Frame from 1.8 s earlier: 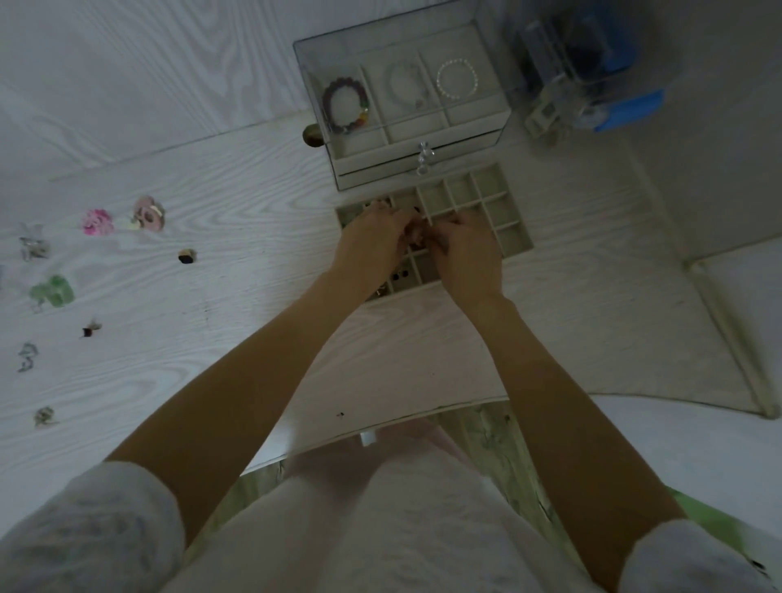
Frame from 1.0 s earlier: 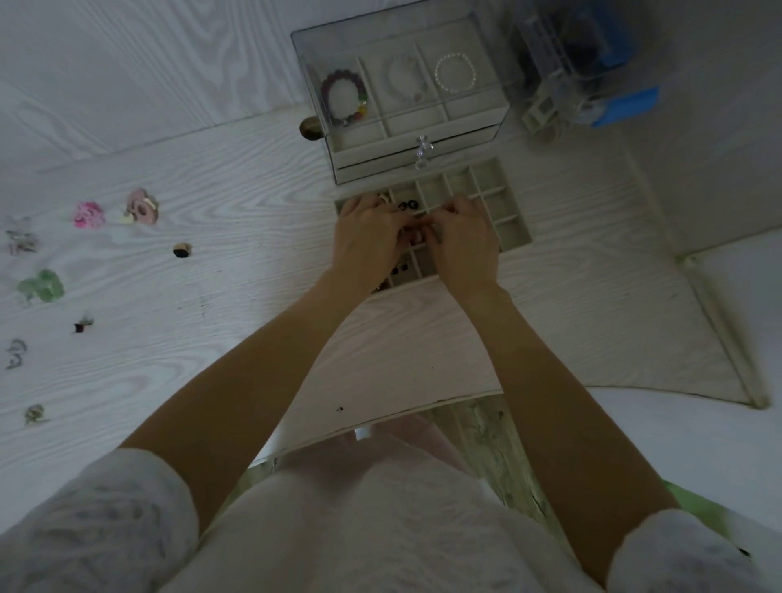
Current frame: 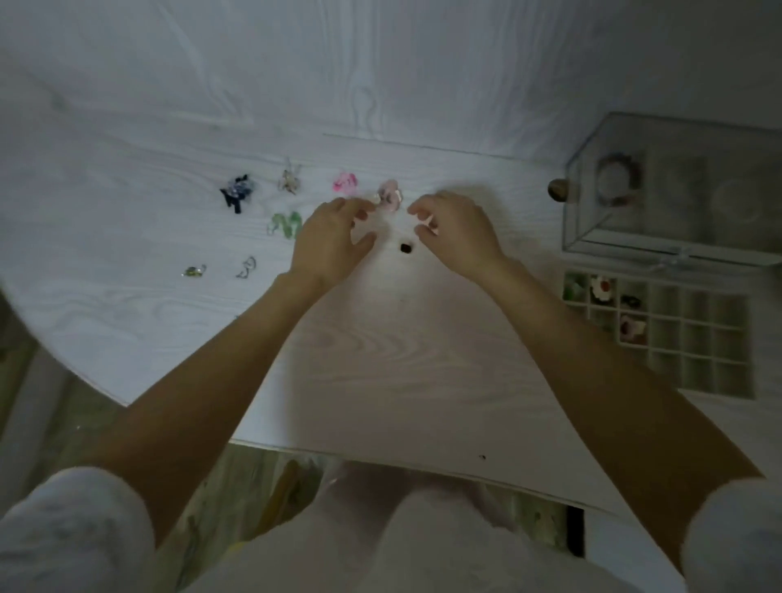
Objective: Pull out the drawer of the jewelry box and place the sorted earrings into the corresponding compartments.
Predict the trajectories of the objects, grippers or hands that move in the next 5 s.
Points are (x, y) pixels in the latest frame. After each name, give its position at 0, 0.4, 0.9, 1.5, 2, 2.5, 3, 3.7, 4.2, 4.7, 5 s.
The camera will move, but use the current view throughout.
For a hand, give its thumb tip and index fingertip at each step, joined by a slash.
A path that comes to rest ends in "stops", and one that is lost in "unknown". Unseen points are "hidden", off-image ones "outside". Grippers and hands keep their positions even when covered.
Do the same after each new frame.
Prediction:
dusty pink round earrings: (389, 196) (391, 190) (515, 271) (629, 354) (588, 350) (575, 352) stops
black and gold earrings: (407, 247) (407, 247) (407, 247) (407, 247) (407, 247) (407, 247) (400, 250) (466, 318) (614, 361) (600, 352) (601, 352)
compartment drawer tray: (655, 331) (655, 331) (655, 331) (655, 331) (616, 320) (595, 317) stops
left hand: (373, 233)/(369, 207) (381, 191)/(382, 179) (507, 277)/(509, 265) (631, 361)/(638, 343) (578, 355)/(587, 328) (348, 301)/(355, 285) (387, 249)/(400, 234) (459, 319)/(459, 313) (607, 353)/(624, 340) (579, 340)/(582, 331) (574, 346)/(575, 340)
right hand: (420, 224)/(412, 210) (385, 190)/(393, 187) (520, 275)/(528, 268) (624, 365)/(635, 350) (595, 360)/(596, 345) (428, 275)/(418, 253) (411, 255)/(412, 248) (476, 321)/(472, 320) (618, 362)/(620, 354) (610, 354)/(608, 344) (617, 349)/(612, 347)

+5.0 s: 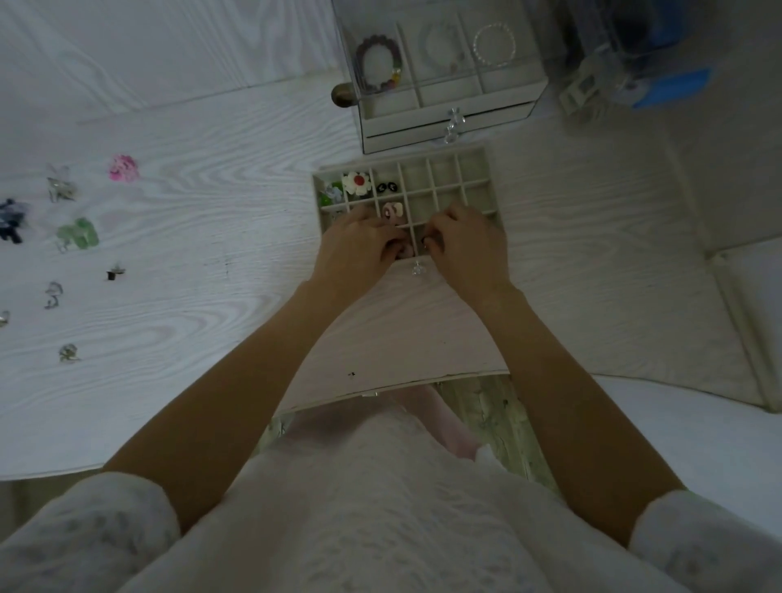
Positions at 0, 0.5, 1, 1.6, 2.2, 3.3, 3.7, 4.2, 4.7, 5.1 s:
green earrings: (78, 235) (78, 235) (78, 235) (85, 234) (100, 232) (418, 190) (426, 201) (422, 206) stops
left hand: (396, 243)/(399, 237) (399, 242)/(399, 234) (165, 323)/(166, 309) (83, 245)/(67, 225) (75, 243)/(84, 226) (408, 196)/(409, 179) (405, 215)/(423, 179) (405, 211)/(408, 201) (406, 216)/(410, 213) (405, 213)/(406, 209)
right hand: (433, 230)/(433, 230) (428, 225)/(431, 222) (235, 297)/(222, 285) (87, 242)/(79, 226) (103, 226)/(117, 222) (429, 185)/(428, 170) (442, 192)/(430, 177) (441, 209)/(431, 204) (433, 208)/(430, 207) (432, 188)/(431, 189)

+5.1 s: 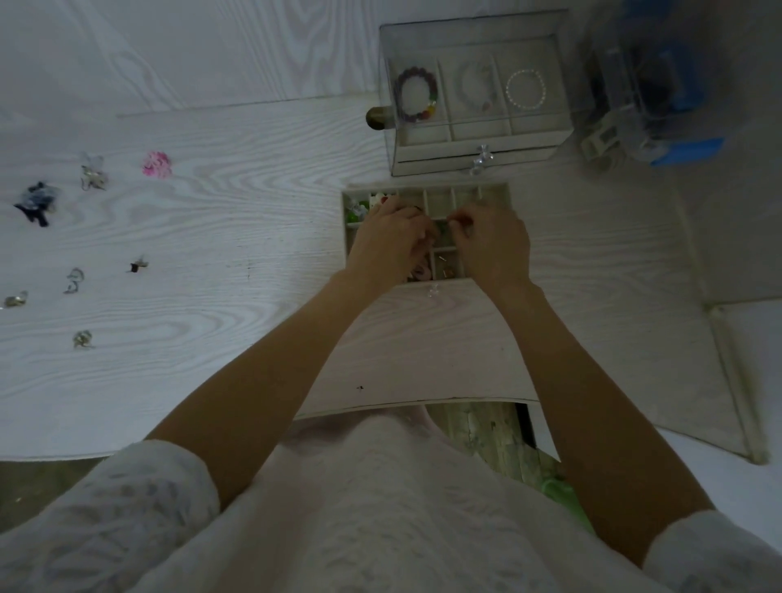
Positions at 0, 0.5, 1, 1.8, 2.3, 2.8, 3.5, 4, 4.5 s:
bright pink earrings: (158, 164) (158, 164) (158, 172) (210, 236) (358, 217) (445, 194) (437, 202) stops
left hand: (428, 238)/(428, 233) (155, 230)/(143, 206) (147, 182)/(146, 170) (211, 238)/(214, 231) (331, 221)/(333, 216) (433, 198)/(434, 199) (414, 214)/(429, 192) stops
right hand: (456, 217)/(453, 217) (221, 221)/(205, 197) (155, 173)/(164, 158) (252, 230)/(255, 222) (376, 212)/(380, 211) (447, 193)/(447, 197) (456, 199)/(446, 187) (450, 196)/(450, 189) (444, 194)/(443, 187)

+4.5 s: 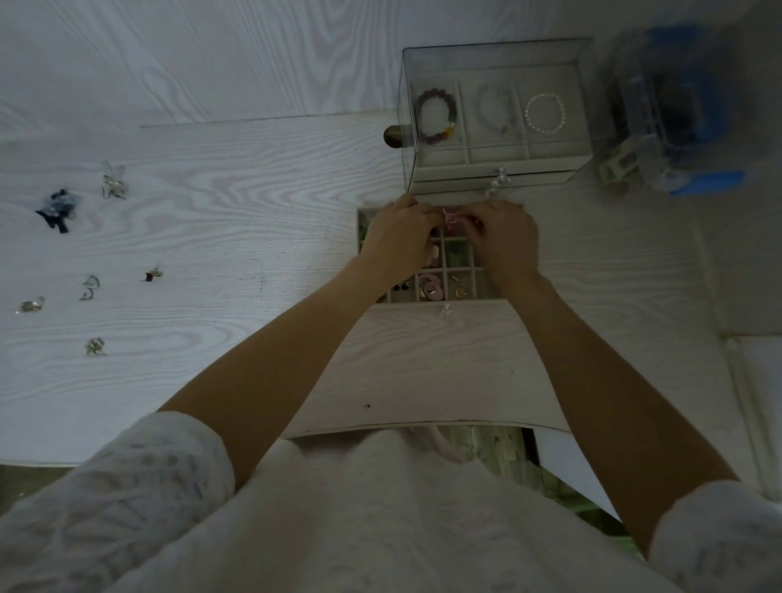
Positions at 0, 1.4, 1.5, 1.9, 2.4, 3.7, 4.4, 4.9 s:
silver curved earrings: (89, 287) (89, 287) (89, 287) (89, 287) (89, 287) (443, 295) (485, 283) (492, 284)
left hand: (427, 230)/(444, 214) (426, 234)/(442, 207) (425, 234)/(439, 209) (273, 273)/(275, 264) (74, 310)/(52, 294) (424, 296)/(429, 283) (471, 286)/(469, 275) (238, 316)/(240, 297)
right hand: (461, 216)/(460, 209) (465, 226)/(460, 214) (469, 226)/(464, 209) (321, 253)/(314, 248) (129, 269)/(124, 252) (457, 300)/(456, 295) (512, 275)/(504, 268) (298, 299)/(283, 293)

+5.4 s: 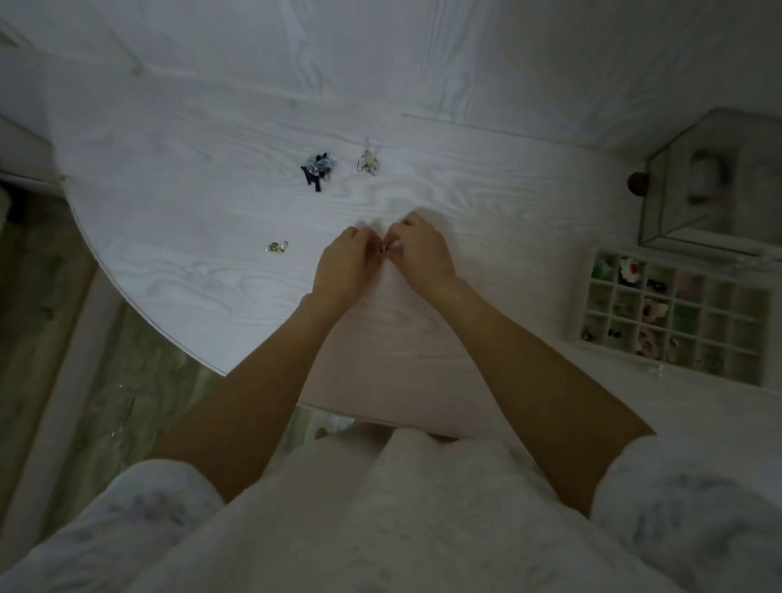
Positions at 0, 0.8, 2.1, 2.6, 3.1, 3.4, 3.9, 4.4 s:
small dark stud earrings: (384, 247) (695, 337) hidden hidden (703, 324) stops
pale gold dangling earrings: (368, 160) (368, 160) (368, 160) (371, 159) (416, 233) (476, 265) (739, 298) (722, 299)
left hand: (378, 250)/(375, 245) (678, 327)/(674, 314) (393, 242)/(386, 228) (373, 171)/(363, 158) (410, 239)/(406, 229) (476, 269)/(471, 265) (747, 303)/(738, 294) (716, 295)/(731, 280)
right hand: (393, 245)/(389, 242) (700, 344)/(700, 338) (460, 268)/(449, 252) (378, 169)/(367, 123) (423, 232)/(430, 225) (482, 264)/(487, 264) (752, 299)/(747, 295) (738, 310)/(740, 284)

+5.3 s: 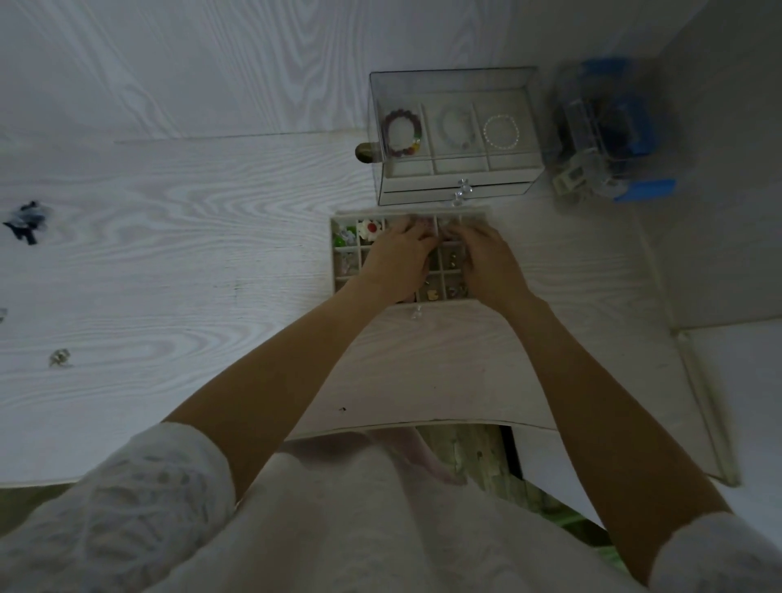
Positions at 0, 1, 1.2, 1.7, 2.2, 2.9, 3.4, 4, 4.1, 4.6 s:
blue and black bow earrings: (26, 221) (31, 220) (37, 229) (165, 270) (445, 267) (485, 283) stops
left hand: (429, 257)/(440, 232) (37, 228)/(10, 214) (32, 239)/(20, 229) (151, 278)/(151, 276) (427, 268)/(432, 259) (467, 282)/(480, 273) (461, 289)/(468, 275) (466, 286)/(464, 273) (436, 289)/(433, 281) (74, 391)/(61, 375)
right hand: (471, 258)/(451, 226) (47, 217)/(15, 191) (37, 227)/(31, 212) (163, 274)/(176, 273) (447, 267)/(451, 260) (495, 281)/(494, 270) (491, 274)/(491, 269) (499, 283)/(492, 278) (468, 291)/(461, 288) (136, 375)/(122, 336)

